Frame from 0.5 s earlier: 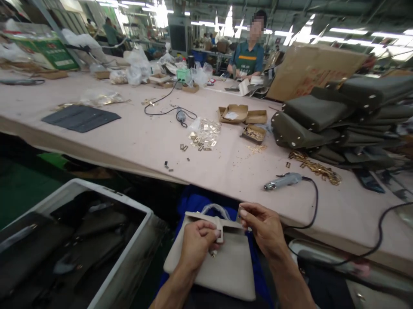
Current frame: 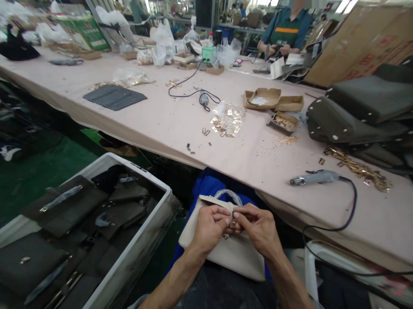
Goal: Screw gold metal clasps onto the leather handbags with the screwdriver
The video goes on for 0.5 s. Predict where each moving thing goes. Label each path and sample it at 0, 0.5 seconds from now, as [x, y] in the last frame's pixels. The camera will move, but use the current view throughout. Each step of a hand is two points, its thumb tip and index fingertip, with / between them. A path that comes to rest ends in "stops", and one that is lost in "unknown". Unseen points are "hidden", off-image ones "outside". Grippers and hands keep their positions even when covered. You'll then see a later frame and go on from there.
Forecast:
left hand: [234, 220]/[230, 216] [235, 228]/[228, 221]

